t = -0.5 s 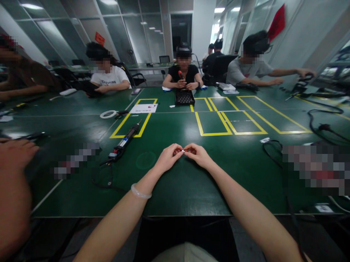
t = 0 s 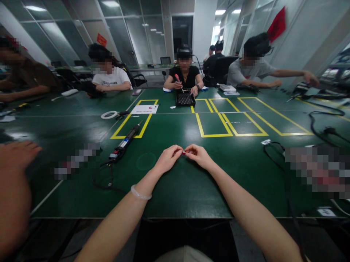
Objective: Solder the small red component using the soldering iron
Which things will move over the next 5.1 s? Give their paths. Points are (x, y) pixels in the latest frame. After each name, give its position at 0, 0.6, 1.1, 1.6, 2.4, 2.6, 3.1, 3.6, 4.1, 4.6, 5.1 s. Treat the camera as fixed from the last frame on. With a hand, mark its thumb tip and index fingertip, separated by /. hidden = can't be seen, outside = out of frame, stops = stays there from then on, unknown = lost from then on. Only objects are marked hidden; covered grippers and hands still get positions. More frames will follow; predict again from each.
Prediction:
black corded soldering iron: (125, 143) (125, 143) (125, 143) (128, 143) (184, 138) (186, 141) (185, 139) (186, 140) (186, 139) (161, 143) (126, 145)
left hand: (182, 151)/(184, 153) (180, 150)/(183, 150) (146, 149)/(141, 139) (126, 157)/(120, 153) (181, 155)/(174, 150) (183, 157)/(177, 151) (185, 155)/(177, 148) (185, 153)/(175, 143) (184, 152)/(173, 143) (156, 156)/(147, 149) (122, 159)/(110, 157)
right hand: (186, 155)/(185, 152) (185, 154)/(185, 152) (186, 155)/(185, 152) (186, 155)/(185, 153) (188, 153)/(188, 152) (188, 154)/(188, 152) (186, 154)/(184, 153) (185, 153)/(183, 154) (190, 150)/(187, 144) (190, 151)/(186, 147) (189, 152)/(186, 151)

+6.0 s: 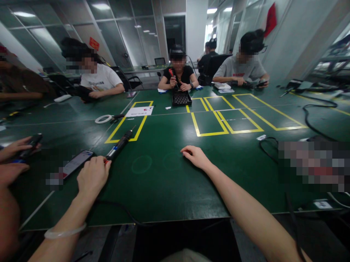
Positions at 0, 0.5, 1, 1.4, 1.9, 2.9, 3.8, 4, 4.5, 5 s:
black corded soldering iron: (115, 149) (115, 151) (114, 151) (114, 151) (114, 151) (114, 151) hidden hidden (138, 147) (171, 140)
left hand: (111, 161)/(106, 163) (110, 160)/(107, 162) (130, 149)/(131, 150) (176, 143)/(178, 141) (178, 148)/(182, 145) (178, 153)/(179, 152) unknown

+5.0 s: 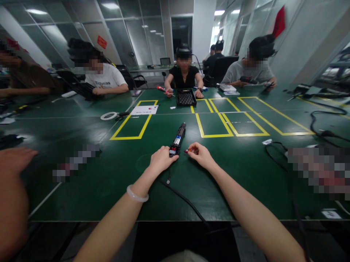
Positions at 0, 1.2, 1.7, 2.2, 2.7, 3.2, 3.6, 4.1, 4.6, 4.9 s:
black corded soldering iron: (178, 140) (183, 139) (184, 138) (174, 141) (139, 148) (119, 150) stops
left hand: (179, 156)/(171, 152) (184, 154)/(176, 142) (185, 152)/(177, 144) (173, 155)/(166, 149) (138, 159)/(132, 152) (114, 162)/(108, 156) (115, 161)/(110, 163) (141, 152)/(140, 154) (186, 150)/(187, 144) (182, 150)/(185, 148)
right hand: (189, 153)/(189, 150) (185, 153)/(183, 153) (186, 152)/(183, 148) (191, 150)/(188, 148) (191, 151)/(188, 150) (190, 152)/(187, 151) (190, 152)/(187, 151) stops

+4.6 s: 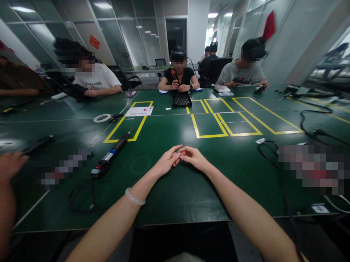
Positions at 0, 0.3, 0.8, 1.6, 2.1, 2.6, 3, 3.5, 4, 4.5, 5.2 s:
black corded soldering iron: (111, 154) (111, 154) (111, 154) (111, 154) (111, 154) (109, 156) (113, 154) (147, 146) (165, 145) (172, 145) (178, 146)
left hand: (181, 152)/(182, 145) (177, 152)/(180, 150) (178, 156)/(179, 154) (178, 157)/(179, 155) (166, 155)/(166, 152) (105, 172)/(97, 165) (112, 172)/(106, 167) (148, 162)/(141, 158) (164, 161)/(158, 156) (172, 164)/(166, 159) (177, 164)/(172, 157)

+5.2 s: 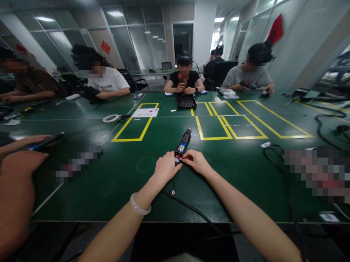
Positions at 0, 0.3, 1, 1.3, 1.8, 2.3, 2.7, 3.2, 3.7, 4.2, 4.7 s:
black corded soldering iron: (183, 146) (183, 145) (182, 145) (180, 144) (150, 147) (121, 145) (123, 144) (119, 147) stops
small red component: (180, 159) (181, 159) (182, 159) (174, 157) (143, 160) (118, 157) (114, 149) (179, 151) (181, 158) (184, 155) (183, 154)
left hand: (181, 164)/(176, 157) (181, 164)/(176, 157) (181, 162)/(174, 156) (174, 161)/(168, 152) (144, 163)/(138, 156) (119, 158)/(112, 152) (121, 150)/(116, 152) (181, 147)/(184, 144) (184, 153)/(185, 147) (184, 156)/(184, 154) (183, 157)/(183, 154)
right hand: (183, 160)/(183, 160) (183, 160)/(184, 161) (185, 158)/(184, 158) (186, 157)/(184, 157) (185, 157)/(184, 158) (185, 158)/(183, 159) (185, 158)/(183, 159) (186, 154)/(185, 152) (183, 157)/(184, 154) (185, 154)/(185, 154) (184, 157)/(185, 152)

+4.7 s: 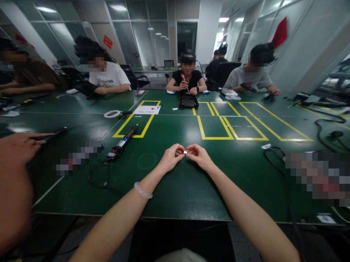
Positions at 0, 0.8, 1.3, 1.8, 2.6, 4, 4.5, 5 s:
black corded soldering iron: (122, 143) (122, 143) (122, 143) (127, 142) (182, 142) (183, 141) (168, 145) (126, 145)
left hand: (185, 155)/(185, 152) (185, 155)/(185, 152) (125, 153)/(117, 145) (126, 157)/(121, 154) (181, 159)/(174, 155) (185, 152)/(174, 145) (165, 158)/(157, 149) (124, 157)/(115, 153)

